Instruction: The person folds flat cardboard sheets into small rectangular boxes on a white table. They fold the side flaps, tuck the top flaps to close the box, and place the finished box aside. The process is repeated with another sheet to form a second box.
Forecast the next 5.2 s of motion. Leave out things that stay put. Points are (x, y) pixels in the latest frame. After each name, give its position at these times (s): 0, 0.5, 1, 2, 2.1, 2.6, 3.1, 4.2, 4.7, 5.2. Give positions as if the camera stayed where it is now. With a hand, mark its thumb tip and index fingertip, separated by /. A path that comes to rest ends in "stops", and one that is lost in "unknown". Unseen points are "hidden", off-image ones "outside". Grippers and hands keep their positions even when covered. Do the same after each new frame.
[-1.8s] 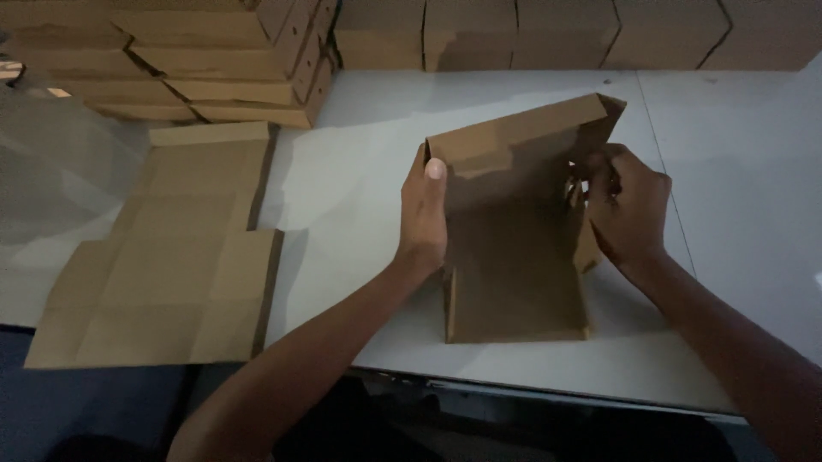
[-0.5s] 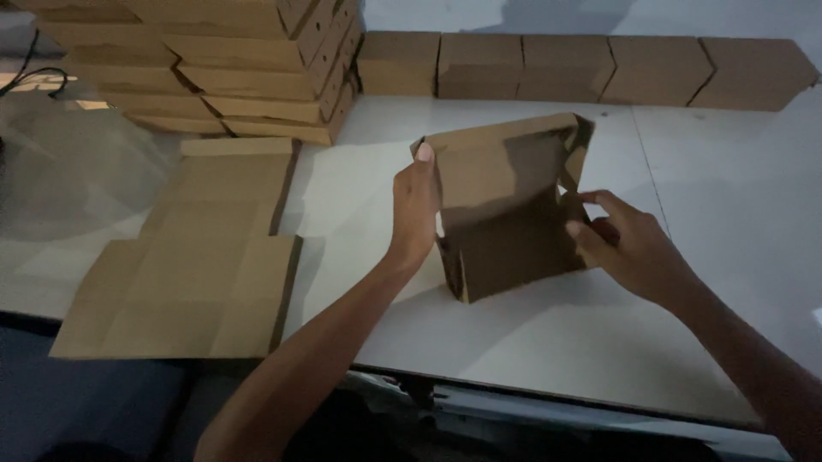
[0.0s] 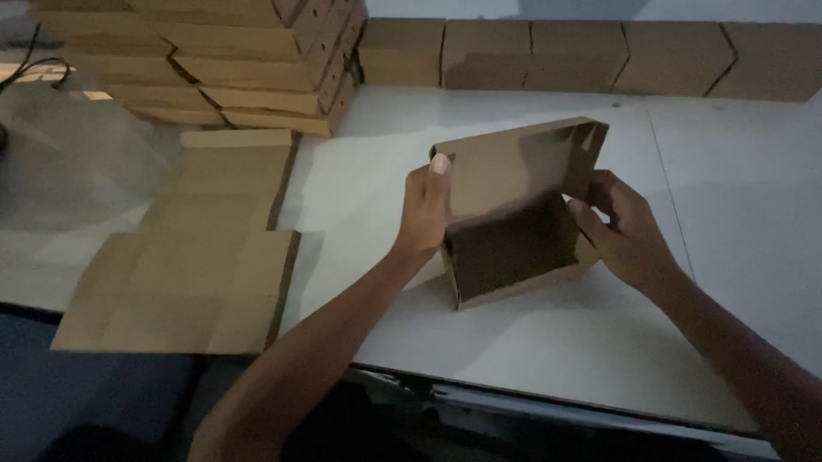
brown cardboard box with hinged lid: (518, 212) (524, 230) (563, 193) (546, 178) (547, 178) (540, 188) (548, 186) (541, 260) (542, 242) (543, 235)
left hand: (441, 160)/(436, 202) (446, 150)/(447, 135) (503, 277)/(495, 145) (506, 180)/(487, 153) (510, 177)/(495, 158) (500, 194)/(503, 173) (497, 201)/(474, 147) (502, 226)/(493, 138) (509, 316)/(453, 225) (492, 230)/(491, 160)
right hand: (572, 203)/(566, 181) (587, 188)/(568, 186) (643, 169)/(627, 179) (600, 180)/(613, 136) (601, 167)/(614, 140) (580, 183)/(628, 138) (610, 165)/(601, 153) (606, 196)/(604, 192) (615, 195)/(613, 178) (591, 207)/(590, 184)

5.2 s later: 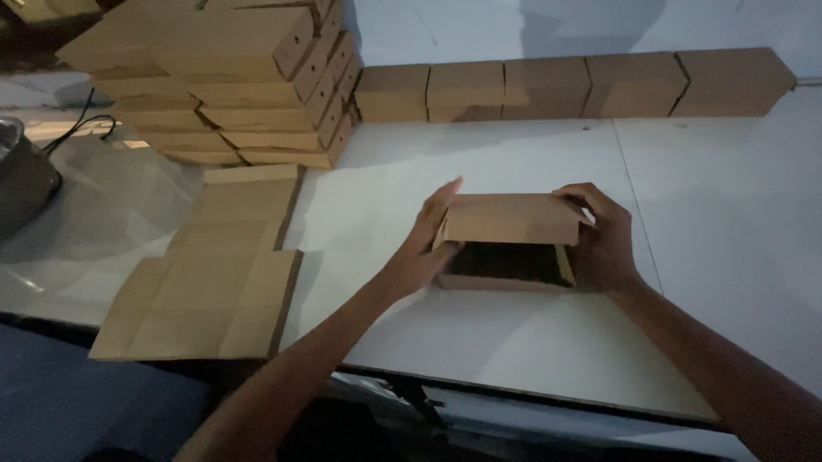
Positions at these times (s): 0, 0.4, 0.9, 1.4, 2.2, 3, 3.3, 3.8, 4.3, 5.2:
brown cardboard box with hinged lid: (510, 240) (499, 236) (497, 230) (494, 231) (503, 236) (492, 225) (495, 225) (489, 226) (491, 217) (494, 211)
left hand: (463, 237)/(459, 177) (439, 226)/(461, 193) (446, 211)/(458, 192) (450, 206)/(456, 193) (461, 229)/(467, 195) (460, 255)/(457, 193) (456, 258)/(459, 201) (458, 259)/(457, 200) (456, 248)/(449, 179) (446, 268)/(462, 198)
right hand: (550, 213)/(546, 192) (563, 234)/(544, 176) (527, 229)/(537, 177) (534, 229)/(534, 186) (568, 224)/(546, 196) (545, 226)/(540, 190) (570, 231)/(547, 198) (556, 261)/(547, 222) (550, 250)/(549, 213) (547, 240)/(552, 208)

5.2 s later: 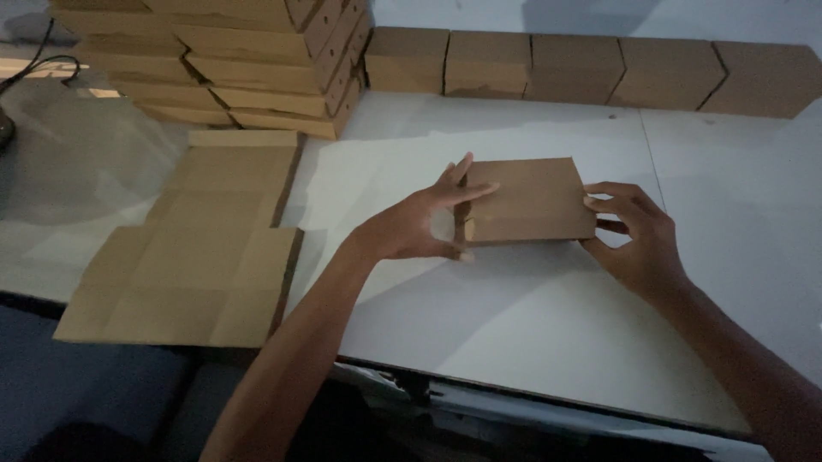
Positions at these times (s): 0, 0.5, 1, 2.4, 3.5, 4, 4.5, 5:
brown cardboard box with hinged lid: (527, 201) (524, 195) (530, 185) (529, 179) (534, 176) (529, 170) (526, 167) (508, 165)
left hand: (473, 262)/(495, 185) (473, 226)/(480, 163) (460, 205)/(479, 172) (472, 188)/(468, 166) (478, 192)/(478, 179) (479, 192)/(478, 175) (471, 189)/(474, 169) (462, 182)/(459, 161)
right hand: (577, 236)/(589, 202) (578, 234)/(583, 191) (578, 229)/(586, 182) (572, 218)/(578, 188) (587, 205)/(584, 184) (591, 201)/(594, 167) (585, 185)/(583, 159) (562, 194)/(574, 143)

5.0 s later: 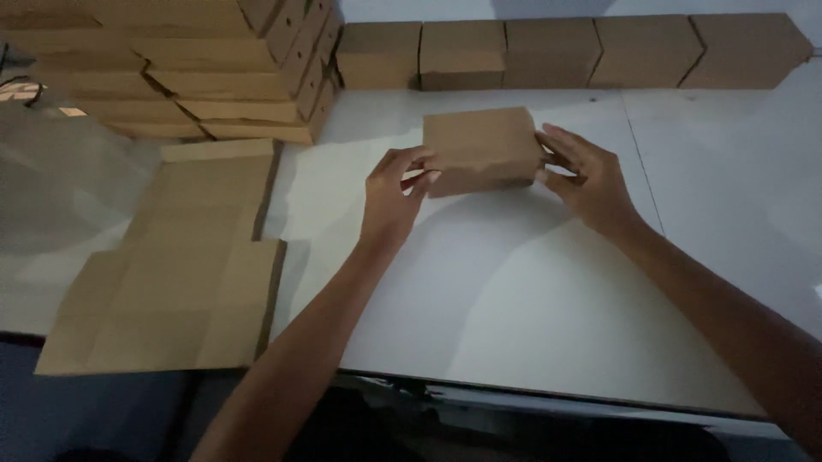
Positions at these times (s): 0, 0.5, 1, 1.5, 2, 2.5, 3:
left hand: (437, 173)/(432, 151) (434, 172)/(432, 152) (438, 168)/(438, 151) (437, 171)/(439, 155) (436, 172)/(427, 147) (425, 158)/(416, 154) (430, 172)/(432, 162)
right hand: (538, 177)/(546, 124) (535, 164)/(536, 136) (542, 162)/(542, 143) (531, 164)/(537, 152) (532, 153)/(535, 152) (560, 148)/(562, 143) (526, 169)/(527, 127)

